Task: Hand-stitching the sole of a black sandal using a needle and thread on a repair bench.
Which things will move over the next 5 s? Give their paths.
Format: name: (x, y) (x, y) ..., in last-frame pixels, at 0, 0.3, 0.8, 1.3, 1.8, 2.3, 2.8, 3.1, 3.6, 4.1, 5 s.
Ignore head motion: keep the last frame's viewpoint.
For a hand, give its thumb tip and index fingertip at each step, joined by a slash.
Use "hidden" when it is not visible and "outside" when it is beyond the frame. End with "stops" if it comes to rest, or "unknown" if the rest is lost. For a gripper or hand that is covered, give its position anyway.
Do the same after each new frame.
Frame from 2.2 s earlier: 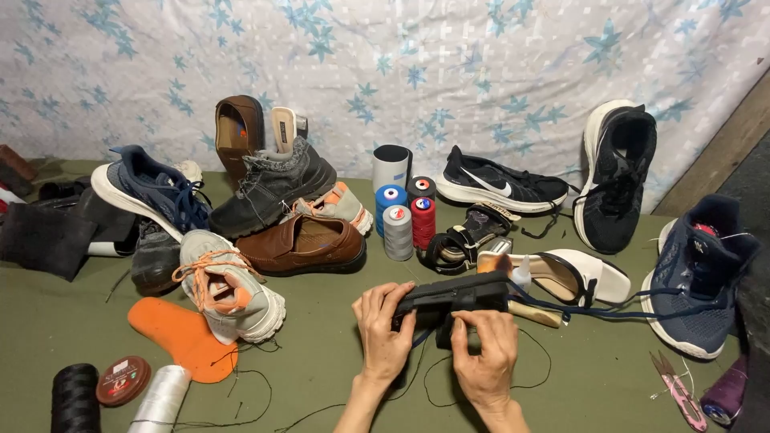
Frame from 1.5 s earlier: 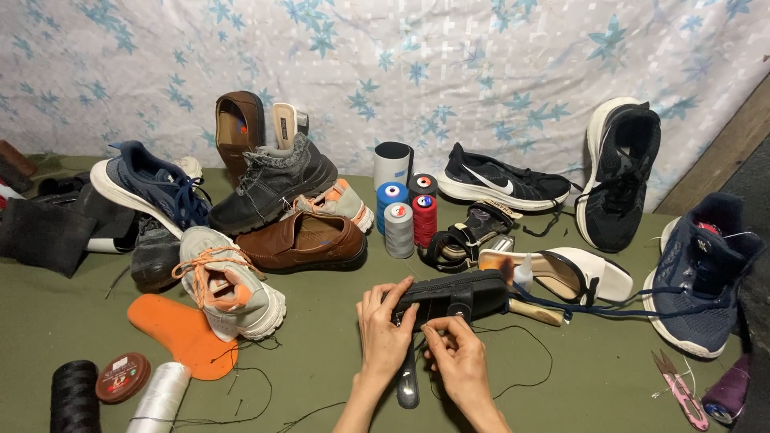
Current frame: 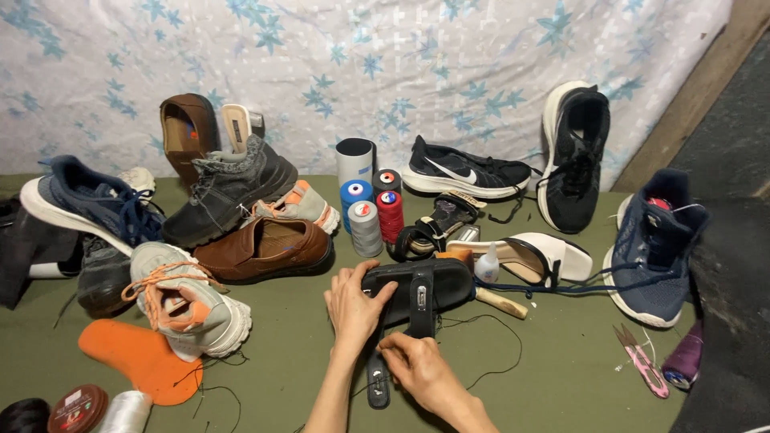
black sandal: (417, 290) (423, 292) (423, 292) (421, 291) (409, 302) (396, 301) (400, 303) (400, 303) (402, 302) (403, 302) (412, 304)
wooden-handled stitching awl: (498, 302) (498, 302) (495, 301) (527, 315) (442, 349) (398, 327) (405, 321) (402, 319) (404, 319) (405, 319) (422, 331)
left hand: (393, 283)/(378, 265) (395, 292)/(379, 272) (396, 292)/(379, 272) (392, 290)/(377, 269) (383, 299)/(366, 277) (372, 297)/(359, 282) (377, 299)/(364, 282) (377, 299)/(363, 282) (379, 299)/(365, 279) (380, 298)/(364, 280) (382, 300)/(375, 276)
right hand: (382, 351)/(378, 356) (378, 378)/(379, 383) (516, 310)/(512, 308) (539, 328)/(550, 328) (445, 366)/(444, 354) (400, 342)/(395, 313) (405, 333)/(402, 306) (403, 332)/(401, 306) (403, 331)/(404, 306) (404, 334)/(406, 305) (428, 350)/(422, 320)

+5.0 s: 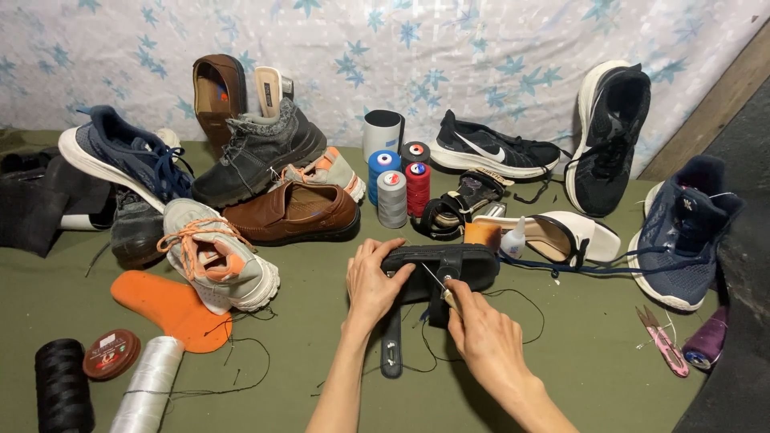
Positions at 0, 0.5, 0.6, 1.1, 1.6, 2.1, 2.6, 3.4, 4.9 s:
black sandal: (439, 271) (445, 261) (445, 262) (442, 261) (436, 257) (435, 251) stops
wooden-handled stitching awl: (449, 296) (460, 300) (461, 301) (451, 297) (439, 290) (435, 278) stops
left hand: (410, 265)/(403, 242) (416, 267)/(409, 249) (419, 267)/(409, 250) (415, 257)/(413, 238) (405, 252)/(415, 238) stops
right hand: (455, 313)/(449, 285) (461, 314)/(455, 270) (462, 314)/(453, 273) (452, 312)/(443, 278) (441, 305)/(433, 271) (436, 292)/(429, 259) (436, 292)/(430, 258) (434, 288)/(426, 260) (431, 283)/(425, 261)

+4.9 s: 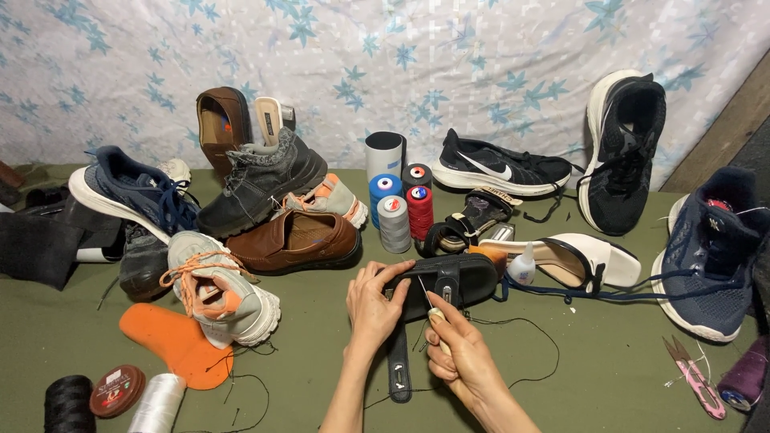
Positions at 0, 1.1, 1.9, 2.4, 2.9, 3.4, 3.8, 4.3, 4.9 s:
black sandal: (440, 283) (440, 285) (438, 285) (425, 265) (426, 265) (450, 319) (439, 310) (441, 346) (427, 342)
wooden-handled stitching awl: (437, 319) (435, 320) (498, 289) (508, 289) (540, 283) (492, 296) (500, 319) (484, 351) (467, 362)
black stitching thread: (550, 354) (550, 354) (550, 354) (550, 354) (550, 354) (550, 354) (550, 354) (398, 413) (515, 377)
left hand: (407, 280)/(411, 262) (407, 280)/(411, 264) (406, 283)/(402, 264) (387, 274)/(381, 257) (389, 276)/(383, 256) (424, 285)/(425, 254) (408, 348)/(381, 305) (336, 260)/(349, 253) (433, 374)/(414, 327)
right hand: (432, 318)/(427, 293) (431, 323)/(428, 296) (482, 294)/(491, 260) (492, 287)/(498, 278) (523, 285)/(534, 269) (467, 318)/(463, 281) (466, 321)/(474, 306) (457, 350)/(473, 355) (443, 357)/(453, 350)

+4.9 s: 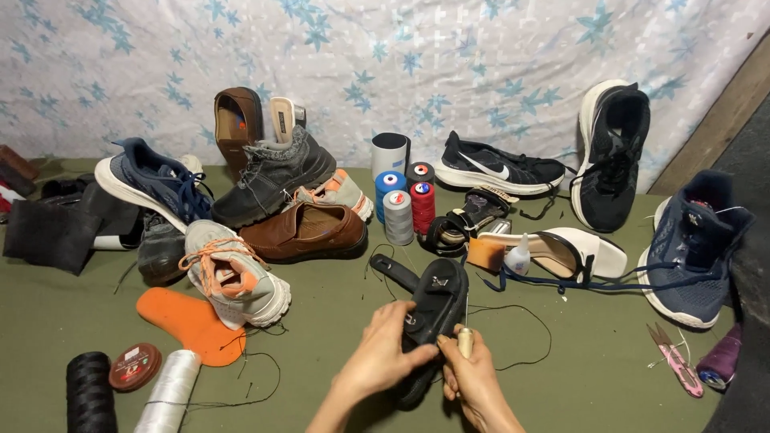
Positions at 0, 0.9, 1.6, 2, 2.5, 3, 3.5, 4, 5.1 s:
black sandal: (428, 322) (398, 299) (395, 293) (390, 291) stops
wooden-handled stitching awl: (464, 342) (437, 337) (443, 338) (439, 329) (429, 306) (423, 302) (424, 302) (425, 304) (424, 312)
left hand: (434, 348)/(416, 309) (376, 342)/(397, 305) (392, 326)/(391, 295) (394, 312)/(385, 289) (393, 310)/(386, 282) (392, 308)/(385, 282) (394, 311)/(386, 282) stops
right hand: (443, 337)/(452, 332) (437, 337)/(425, 322) (437, 334)/(430, 327) (435, 331)/(434, 320) (427, 309)/(435, 307) (420, 307)/(432, 303) (423, 309)/(434, 302) (423, 310)/(433, 303) (421, 318)/(432, 319)

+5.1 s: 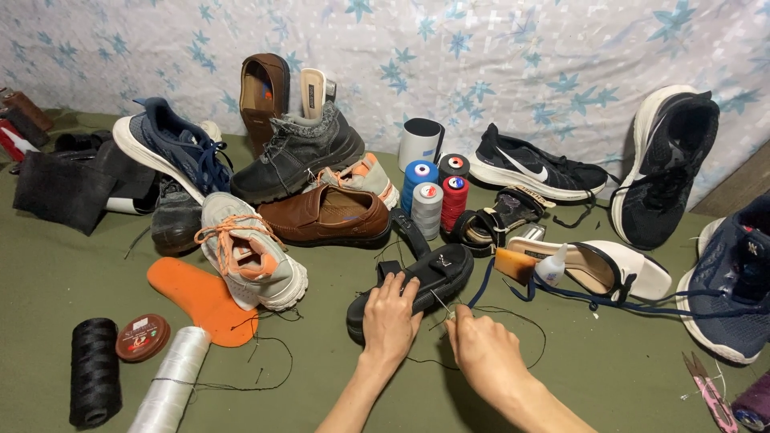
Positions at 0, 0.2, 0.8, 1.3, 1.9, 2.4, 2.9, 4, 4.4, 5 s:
wooden-handled stitching awl: (452, 316) (452, 316) (452, 316) (451, 319) (455, 321) (451, 317) (450, 322) (449, 336) (453, 343) (452, 341)
right hand: (450, 323)/(460, 325) (452, 314)/(461, 339) (446, 321)/(459, 327) (453, 307)/(437, 328) (456, 309)/(438, 327) (449, 318)/(461, 341) (444, 333)/(459, 333) (446, 331)/(443, 351) (442, 344)/(445, 345) (444, 344)/(451, 342)

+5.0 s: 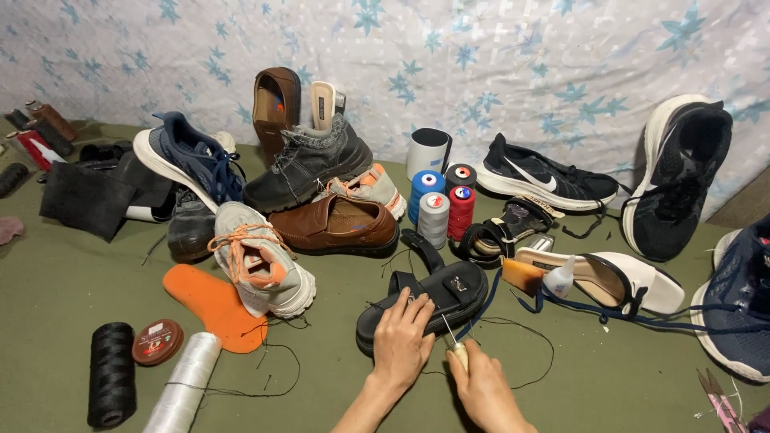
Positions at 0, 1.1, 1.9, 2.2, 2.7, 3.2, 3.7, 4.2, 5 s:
left hand: (429, 334)/(432, 303) (429, 334)/(432, 303) (431, 338)/(435, 308) (435, 336)/(433, 306) (431, 302)/(435, 298) (430, 303)/(439, 301) (439, 300)/(436, 302) (431, 297)/(432, 302) (429, 298)/(427, 300)
right hand: (451, 357)/(458, 354) (448, 343)/(443, 362) (449, 360)/(461, 352) (446, 354)/(459, 370) (443, 355)/(452, 369) (446, 352)/(453, 372) (443, 355)/(448, 363) (442, 359)/(446, 361) (449, 356)/(449, 348)

